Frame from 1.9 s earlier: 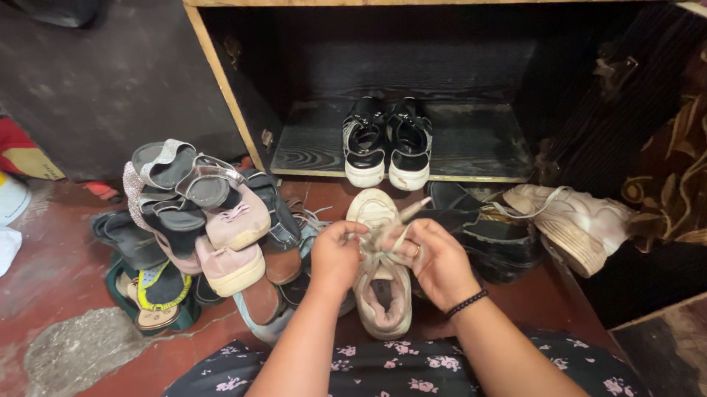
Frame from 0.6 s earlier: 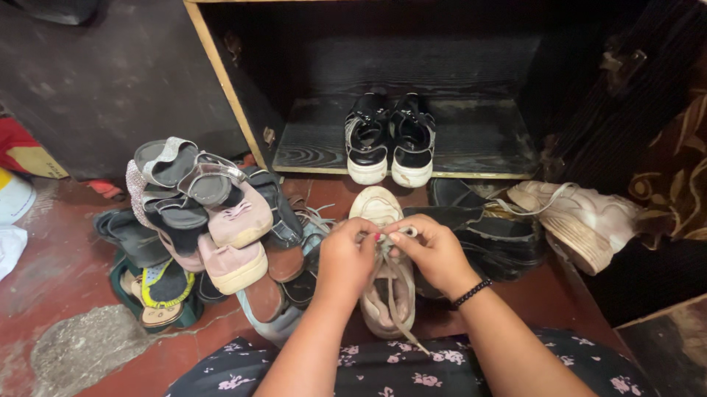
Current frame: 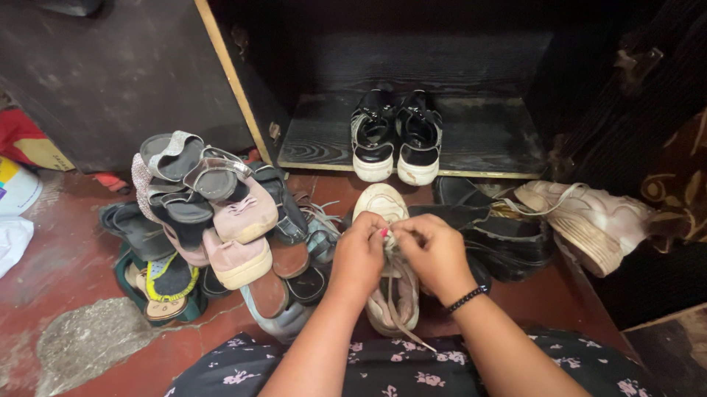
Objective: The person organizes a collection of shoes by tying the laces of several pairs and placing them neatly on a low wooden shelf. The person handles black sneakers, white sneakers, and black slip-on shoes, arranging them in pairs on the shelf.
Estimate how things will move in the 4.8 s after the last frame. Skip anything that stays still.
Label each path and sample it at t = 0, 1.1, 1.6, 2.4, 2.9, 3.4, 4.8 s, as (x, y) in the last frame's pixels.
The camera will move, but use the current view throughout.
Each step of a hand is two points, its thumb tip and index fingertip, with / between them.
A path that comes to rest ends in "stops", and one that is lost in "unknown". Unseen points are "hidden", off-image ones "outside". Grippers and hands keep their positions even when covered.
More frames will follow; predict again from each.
white lace-up sneaker: (391, 265) (389, 265) (389, 261) (385, 258) (393, 266) (498, 119) (426, 126)
white lace-up sneaker: (585, 223) (585, 223) (585, 223) (585, 223) (585, 223) (585, 223) (560, 170)
left hand: (380, 232)/(381, 227) (375, 231)/(378, 225) (361, 240)/(363, 236) (349, 239)/(350, 238) (337, 207)/(338, 211) (346, 194)/(356, 204) (358, 205)/(365, 214)
right hand: (397, 239)/(399, 228) (397, 263)/(395, 250) (418, 275)/(420, 271) (417, 277)/(426, 247) (423, 272)/(429, 281) (514, 129)/(528, 127) (568, 182)/(577, 159)

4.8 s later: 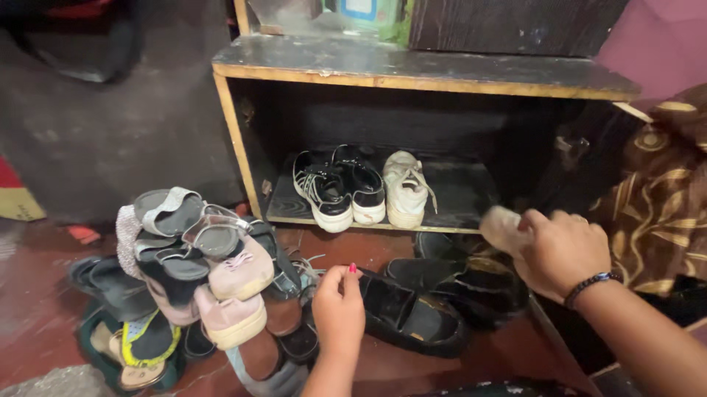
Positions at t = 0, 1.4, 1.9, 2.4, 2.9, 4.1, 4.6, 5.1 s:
white lace-up sneaker: (517, 237) (354, 290) (374, 311) (372, 315) (378, 310) (389, 309) stops
left hand: (352, 266)/(356, 273) (346, 293)/(322, 276) (360, 313)/(342, 303) (363, 307)/(346, 302) (359, 298)/(347, 293) (318, 253)/(303, 253) (368, 302)/(368, 291) (382, 296)/(375, 289)
right hand: (523, 245)/(528, 226) (421, 305)/(416, 309) (400, 320)/(398, 318) (397, 316)/(399, 315) (441, 278)/(444, 261) (398, 303)/(402, 294) (395, 312)/(399, 299) (401, 305)/(405, 297)

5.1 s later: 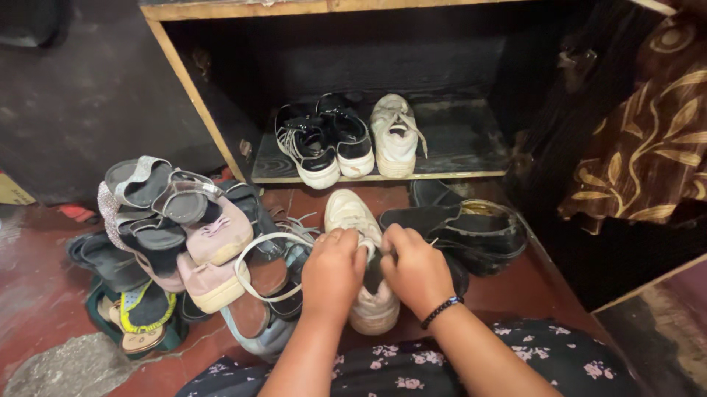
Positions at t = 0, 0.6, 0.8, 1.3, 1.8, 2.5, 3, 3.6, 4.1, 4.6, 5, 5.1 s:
white lace-up sneaker: (365, 261) (366, 265) (375, 267) (383, 271) (381, 268) (377, 268) (379, 268) (380, 269) (378, 270) (381, 288) (375, 270) (375, 270)
left hand: (363, 247)/(356, 240) (351, 279)/(346, 249) (347, 265)/(346, 241) (361, 262)/(343, 260) (356, 263)/(341, 246) (367, 265)/(350, 250) (353, 252)/(351, 249) (354, 249)/(350, 252) (351, 243)/(351, 243) (386, 231)/(404, 191) (360, 244)/(358, 213) (359, 256)/(365, 230)
right hand: (386, 255)/(389, 246) (378, 267)/(373, 256) (373, 275)/(370, 268) (398, 260)/(390, 234) (399, 271)/(414, 280) (517, 189)/(504, 190) (471, 205)/(475, 194) (464, 228)/(478, 226) (382, 250)/(383, 236) (370, 268)/(368, 254) (373, 252)/(368, 254) (374, 251)/(365, 253)

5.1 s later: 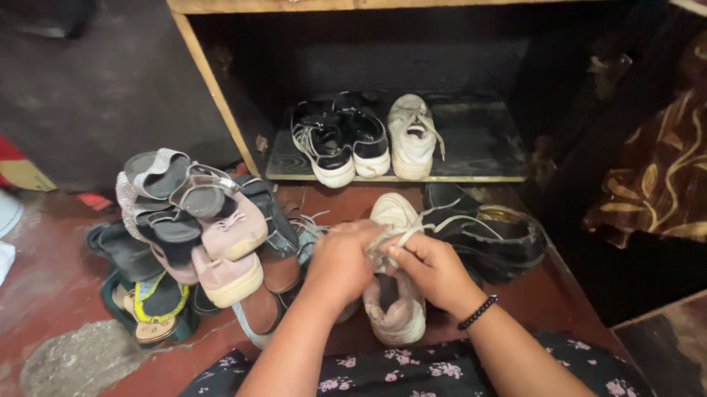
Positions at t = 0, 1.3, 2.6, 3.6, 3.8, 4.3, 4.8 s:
left hand: (380, 258)/(387, 232) (394, 263)/(386, 254) (383, 260)/(384, 252) (369, 250)/(369, 247) (345, 247)/(346, 244) (366, 263)/(367, 242) (377, 267)/(368, 261)
right hand: (394, 254)/(385, 255) (406, 251)/(404, 248) (415, 271)/(400, 260) (561, 205)/(525, 216) (599, 209)/(562, 217) (487, 229)/(527, 219) (397, 271)/(400, 267)

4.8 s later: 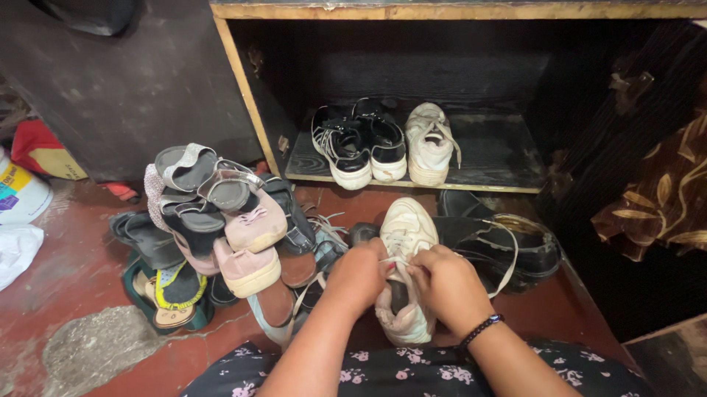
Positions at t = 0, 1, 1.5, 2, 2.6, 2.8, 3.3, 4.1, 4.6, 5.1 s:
white lace-up sneaker: (407, 272) (408, 272) (408, 276) (407, 277) (407, 277) (407, 277) (407, 275) (423, 278) (411, 277) (405, 278)
left hand: (390, 265)/(381, 259) (384, 245)/(392, 243) (393, 243)/(399, 241) (399, 249)/(393, 247) (395, 259)/(401, 244) (398, 254)/(402, 245) (388, 248)/(392, 246) (408, 263)/(404, 257) (400, 266)/(395, 262) (396, 260)/(393, 258)
right hand: (411, 269)/(414, 266) (434, 230)/(422, 228) (406, 252)/(397, 246) (395, 266)/(395, 267) (407, 253)/(405, 268) (409, 252)/(411, 269) (411, 246)/(405, 252) (412, 250)/(406, 243) (410, 249)/(405, 245) (408, 259)/(406, 256)

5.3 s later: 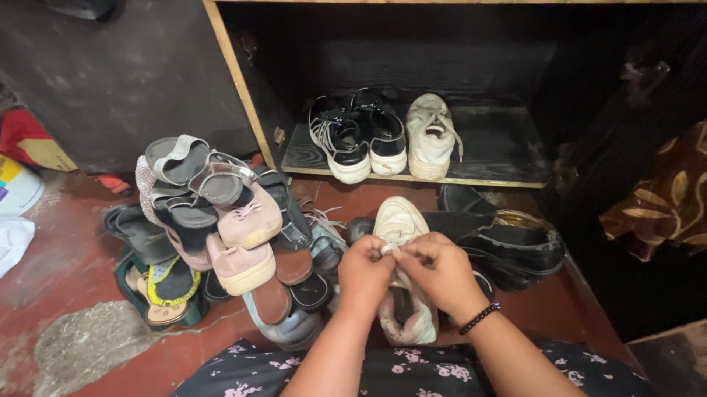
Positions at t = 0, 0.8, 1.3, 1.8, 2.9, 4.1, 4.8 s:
left hand: (393, 257)/(389, 253) (399, 260)/(395, 252) (393, 249)/(395, 253) (357, 247)/(356, 246) (360, 249)/(362, 249) (375, 247)/(378, 242) (366, 255)/(364, 269)
right hand: (402, 257)/(402, 250) (408, 278)/(410, 257) (419, 250)/(417, 246) (449, 245)/(451, 249) (445, 246)/(447, 244) (425, 246)/(423, 243) (444, 235)/(438, 243)

